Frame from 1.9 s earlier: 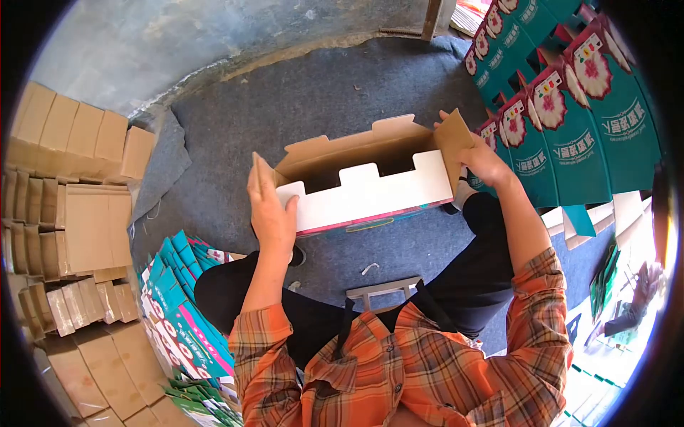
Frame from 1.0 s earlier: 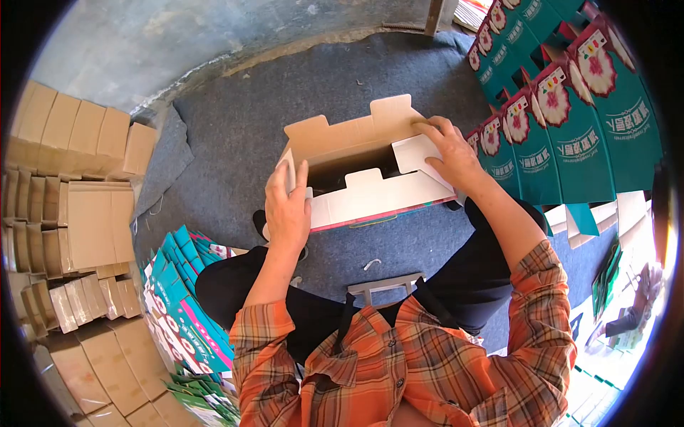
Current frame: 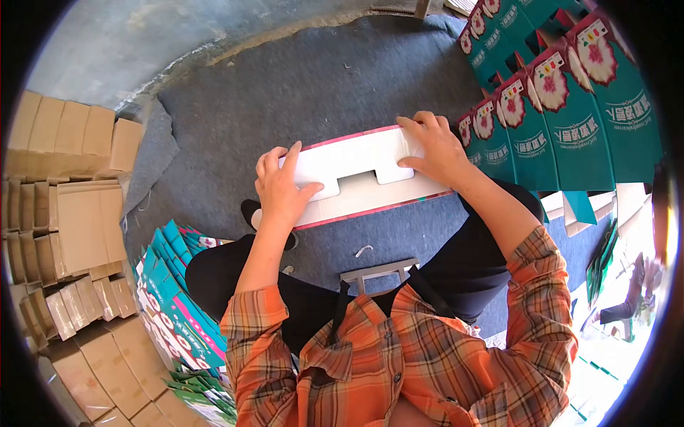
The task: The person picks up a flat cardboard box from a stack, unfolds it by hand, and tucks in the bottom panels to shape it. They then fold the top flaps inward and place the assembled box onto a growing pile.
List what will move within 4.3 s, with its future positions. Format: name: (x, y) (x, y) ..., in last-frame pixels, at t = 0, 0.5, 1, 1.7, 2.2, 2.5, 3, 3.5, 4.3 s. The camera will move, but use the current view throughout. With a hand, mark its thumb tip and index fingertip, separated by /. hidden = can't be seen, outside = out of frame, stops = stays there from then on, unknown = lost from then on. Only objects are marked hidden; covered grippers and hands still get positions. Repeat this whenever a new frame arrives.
teal printed cardboard box: (361, 177) (364, 196) (365, 193) (354, 172) stops
left hand: (316, 186)/(298, 144) (283, 162)/(275, 155) (284, 194)/(276, 185) (276, 189)/(281, 187) (286, 180)/(263, 158) (288, 183)/(274, 160) (311, 201)/(297, 169) (301, 183)/(298, 168) (329, 213)/(327, 173)
right hand: (408, 161)/(401, 119) (416, 130)/(420, 120) (432, 136)/(428, 148) (427, 164)/(423, 167) (423, 158)/(416, 134) (418, 161)/(408, 122) (418, 166)/(409, 133) (411, 168)/(405, 145) (406, 189)/(386, 159)

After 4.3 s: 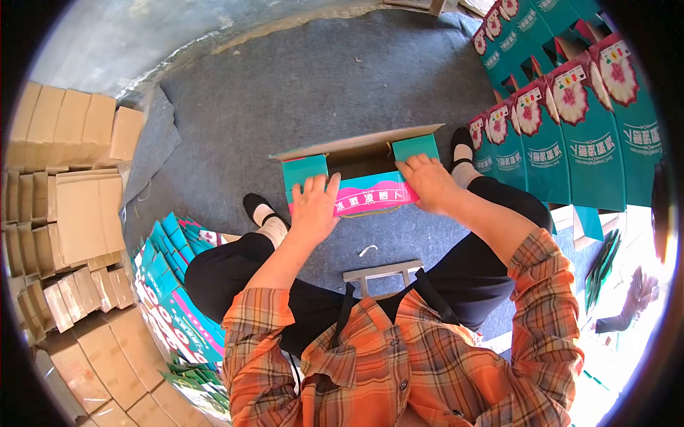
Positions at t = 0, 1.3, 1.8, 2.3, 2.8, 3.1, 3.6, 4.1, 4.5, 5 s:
teal printed cardboard box: (361, 175) (368, 168) (369, 139) hidden hidden hidden hidden hidden hidden hidden
left hand: (337, 213)/(337, 172) (349, 218)/(353, 184) (206, 155)/(196, 134) (223, 141)/(216, 121) (278, 133)/(276, 115) (303, 132)/(301, 117) (323, 137)/(325, 123) (337, 144)/(339, 129) (341, 157)/(346, 141) (342, 166)/(349, 146)
right hand: (418, 192)/(399, 160) (411, 194)/(393, 166) (410, 175)/(412, 151) unknown

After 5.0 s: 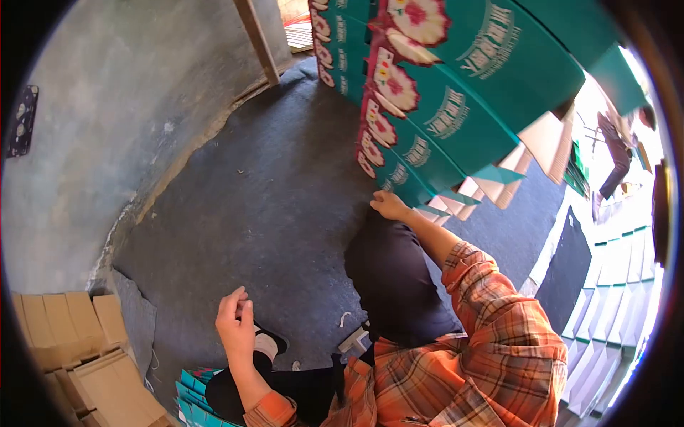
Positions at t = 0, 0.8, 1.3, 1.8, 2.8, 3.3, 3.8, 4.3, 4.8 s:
teal printed cardboard box: (203, 426) (203, 426) (203, 426) (203, 426) (203, 426) (203, 426) (203, 426) (203, 426) outside
stack of assembled teal boxes: (449, 112) (465, 127) (483, 127) (495, 129) (512, 127) (510, 122) (477, 110) stops
left hand: (247, 301)/(242, 286) (272, 265)/(268, 250) (279, 271)/(276, 256) (283, 281)/(280, 271) (272, 294)/(271, 285) (277, 307)/(275, 293) (264, 321)/(255, 305) (206, 407)/(196, 404) outside
right hand: (370, 201)/(373, 191) (377, 187)/(380, 176) (406, 169)/(405, 163) (428, 159)/(426, 155) (430, 155)/(430, 155) (431, 164)/(431, 161) (378, 183)/(383, 185) (328, 220)/(318, 214) (344, 225)/(333, 216)

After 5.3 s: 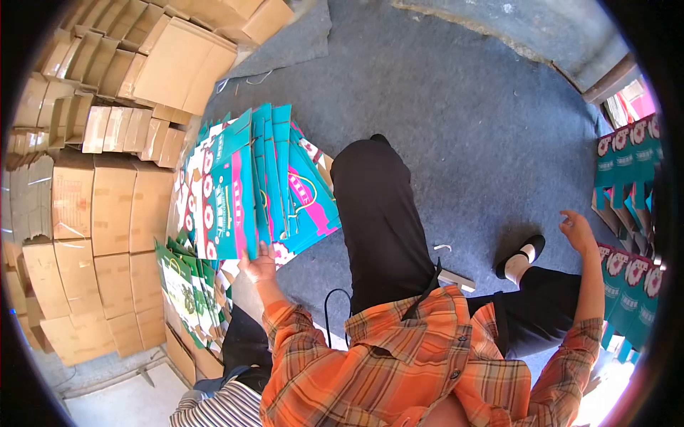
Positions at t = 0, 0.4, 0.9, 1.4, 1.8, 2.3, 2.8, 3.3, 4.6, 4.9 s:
teal printed cardboard box: (227, 192) (222, 177) (389, 37) (612, 151) (586, 181) (565, 173) (563, 178) (577, 174) (581, 175) (575, 177)
left hand: (241, 246)/(248, 240) (224, 210)/(226, 205) (277, 101)/(276, 84) (471, 201)/(480, 176) (484, 114)/(484, 96) (487, 133)/(489, 119) (490, 164)/(503, 147) (484, 140)/(469, 97) (492, 144)/(504, 134) (497, 143)/(501, 140)
right hand: (562, 224)/(563, 210) (563, 219)/(563, 204) (576, 206)/(578, 190) (624, 182)/(612, 177) (612, 190)/(615, 184) (596, 180)/(620, 182) (590, 182)/(613, 183) (597, 208)/(605, 171) (581, 190)/(595, 166) (581, 191)/(589, 166)

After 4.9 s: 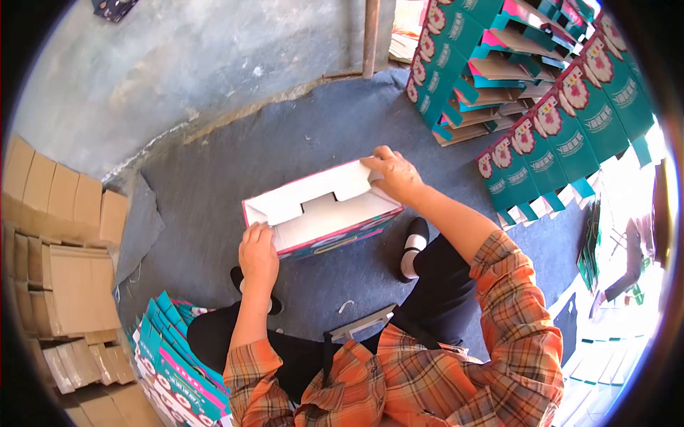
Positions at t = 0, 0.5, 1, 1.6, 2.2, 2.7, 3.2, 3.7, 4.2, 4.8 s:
teal printed cardboard box: (323, 209) (324, 216) (333, 225) (334, 236) (328, 222) (321, 225) (316, 226) (325, 247) stops
left hand: (269, 235)/(271, 229) (277, 223)/(256, 195) (293, 229)/(276, 202) (275, 221)/(262, 210) (254, 245)/(249, 232) (266, 259)/(267, 259) (241, 239)/(251, 242) (257, 247)/(251, 254) (280, 262)/(268, 252) (293, 268)/(282, 251)
right hand: (377, 180)/(364, 157) (365, 191)/(360, 165) (366, 200)/(371, 174) (372, 184)/(379, 172) (393, 190)/(392, 189) (403, 218)/(392, 210) (385, 186)/(380, 184) (380, 222)/(376, 215) (372, 222)/(361, 194) (366, 221)/(360, 201)

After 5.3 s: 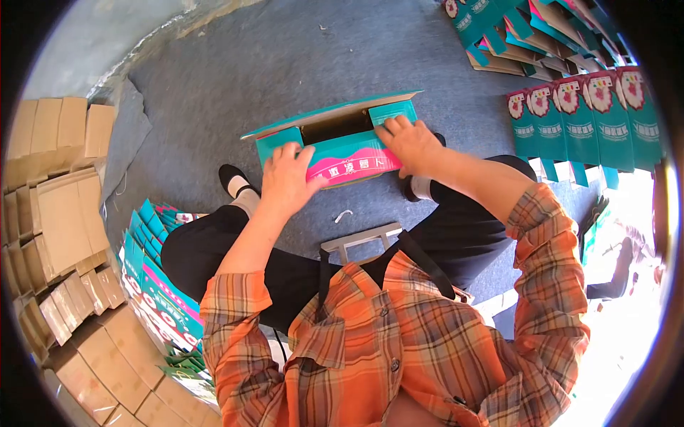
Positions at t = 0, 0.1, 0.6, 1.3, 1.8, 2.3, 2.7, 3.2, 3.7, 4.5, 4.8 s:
teal printed cardboard box: (337, 144) (339, 142) (341, 139) (349, 136) (371, 95) (601, 72) (574, 122) (535, 106) (508, 107) (423, 181) (423, 181)
left hand: (314, 176)/(310, 146) (322, 185)/(320, 145) (318, 185)/(318, 139) (315, 181)/(322, 149) (289, 136)/(291, 108) (302, 132)/(305, 113) (312, 148)/(317, 130) (314, 153)/(317, 137) (316, 135)/(318, 118) (217, 312)/(218, 306) (209, 321)/(212, 315)
right hand: (401, 165)/(383, 129) (402, 167)/(381, 130) (398, 160)/(372, 124) (374, 161)/(353, 134) (372, 118)/(372, 99) (512, 80)/(508, 79) (511, 148)/(503, 152) (507, 149)/(499, 151) (506, 164)/(508, 159) (476, 138)/(472, 133) (482, 134)/(478, 128)

